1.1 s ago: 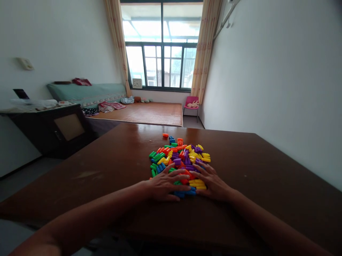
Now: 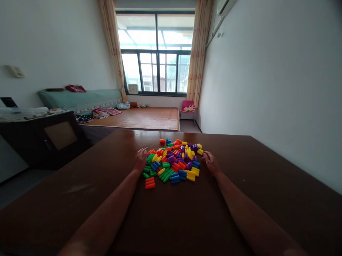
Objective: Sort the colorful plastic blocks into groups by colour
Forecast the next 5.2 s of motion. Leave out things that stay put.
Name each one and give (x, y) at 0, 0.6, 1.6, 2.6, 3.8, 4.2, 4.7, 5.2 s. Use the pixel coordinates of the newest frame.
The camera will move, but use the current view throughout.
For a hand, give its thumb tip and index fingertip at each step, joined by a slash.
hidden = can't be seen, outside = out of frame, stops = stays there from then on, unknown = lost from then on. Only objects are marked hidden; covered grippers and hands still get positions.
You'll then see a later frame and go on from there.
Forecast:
yellow plastic block: hidden (196, 156) (208, 162) (210, 144) stops
yellow plastic block: hidden hidden hidden hidden (195, 146) (204, 144) (206, 142) (207, 142)
right hand: (204, 152)/(202, 150) (199, 155)/(198, 152) (207, 165)/(206, 159) (210, 145)/(211, 143) (197, 148)/(195, 144) (210, 143)/(207, 140) (207, 145)/(203, 144) (185, 148)/(182, 145)

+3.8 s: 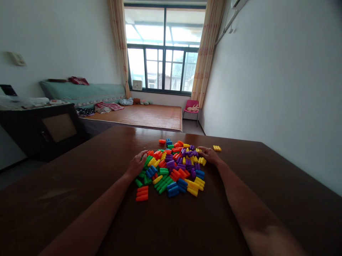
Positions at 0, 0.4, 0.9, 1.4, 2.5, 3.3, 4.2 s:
yellow plastic block: (199, 151) (209, 149) (212, 147) stops
yellow plastic block: hidden hidden hidden (201, 163) (229, 151) (225, 148) (225, 149)
yellow plastic block: hidden hidden hidden hidden (202, 161) (202, 161) (210, 160)
right hand: (200, 152)/(199, 148) (217, 149)/(213, 145) (212, 151)/(207, 148) (187, 154)/(185, 149) (232, 153)/(232, 150) (228, 151)/(227, 148) (213, 162)/(213, 161)

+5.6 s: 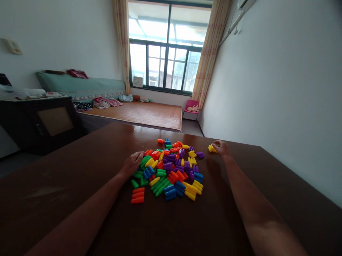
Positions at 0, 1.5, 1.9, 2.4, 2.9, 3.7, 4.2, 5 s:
yellow plastic block: (192, 154) (214, 153) stops
yellow plastic block: hidden hidden (153, 164) (153, 164) (153, 164) (146, 167) (162, 161) (216, 149)
left hand: (143, 154)/(146, 154) (144, 154)/(146, 154) (144, 154)/(146, 154) (143, 154)/(147, 154) (146, 158)/(149, 153) (150, 168)/(150, 167) (161, 166)/(160, 163) (136, 151)/(136, 150)
right hand: (211, 145)/(212, 144) (214, 152)/(214, 150) (193, 162)/(190, 158) (177, 169)/(172, 163) (180, 163)/(175, 160) (177, 163)/(172, 161) (170, 168)/(167, 155) (217, 151)/(219, 148)

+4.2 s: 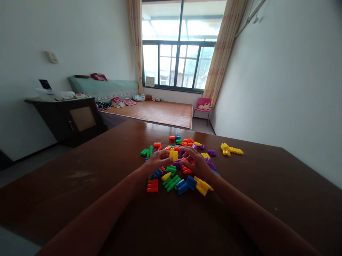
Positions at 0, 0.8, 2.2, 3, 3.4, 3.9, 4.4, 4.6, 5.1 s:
yellow plastic block: (174, 155) (229, 148) (228, 149) (228, 149) (228, 149) (228, 149) (228, 149) hidden hidden
yellow plastic block: (201, 188) (201, 188) (201, 183) (183, 159) (185, 153) (182, 155) (239, 156) (235, 153) (235, 155)
left hand: (173, 159)/(172, 157) (150, 145)/(150, 144) (152, 147)/(153, 146) (178, 159)/(180, 157) (172, 154)/(172, 152) (176, 158)/(176, 153) (153, 144)/(153, 142) (153, 145)/(153, 143) (155, 148)/(157, 146)
right hand: (182, 162)/(179, 150) (230, 150)/(232, 146) (202, 183)/(203, 178) (187, 156)/(181, 157) (189, 155)/(186, 152) (186, 160)/(183, 148) (237, 156)/(239, 153) (235, 156)/(237, 153) (235, 143)/(234, 145)

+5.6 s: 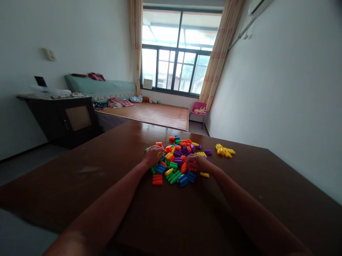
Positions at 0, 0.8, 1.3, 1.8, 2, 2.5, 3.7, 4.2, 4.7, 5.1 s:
yellow plastic block: (168, 151) (184, 153) (241, 159) (232, 154) (234, 156) (234, 156) (234, 156) (234, 156) (234, 156) hidden
yellow plastic block: hidden hidden hidden hidden (168, 155) (168, 155) (173, 156) (200, 151) (237, 152) (226, 147)
left hand: (164, 152)/(166, 153) (182, 150)/(180, 153) (154, 137)/(154, 137) (148, 141)/(148, 140) (150, 141)/(150, 141) (159, 140)/(160, 144) (169, 159)/(174, 154) (177, 157)/(179, 153) (169, 155)/(170, 155) (169, 156)/(170, 156)
right hand: (188, 165)/(185, 166) (188, 155)/(186, 151) (242, 157)/(245, 158) (238, 156)/(238, 158) (242, 156)/(241, 157) (207, 160)/(207, 157) (195, 161)/(193, 157) (205, 153)/(204, 150) (238, 152)/(240, 153) (228, 148)/(229, 149)

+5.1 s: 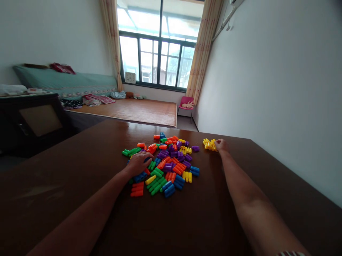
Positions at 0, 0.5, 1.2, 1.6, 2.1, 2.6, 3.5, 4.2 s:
yellow plastic block: (188, 150) (187, 150) (181, 148) (178, 145) (221, 141) (216, 146) stops
left hand: (152, 159)/(154, 159) (152, 160)/(154, 161) (154, 154)/(158, 152) (159, 153)/(157, 159) (155, 151)/(154, 156) (156, 153)/(156, 154) (145, 155)/(146, 152) (138, 154)/(143, 154)
right hand: (215, 142)/(216, 143) (193, 144)/(193, 145) (184, 153)/(184, 144) (179, 150)/(181, 142) (219, 144)/(220, 140) (217, 149)/(215, 145) (170, 159)/(171, 155) (161, 146)/(162, 145)

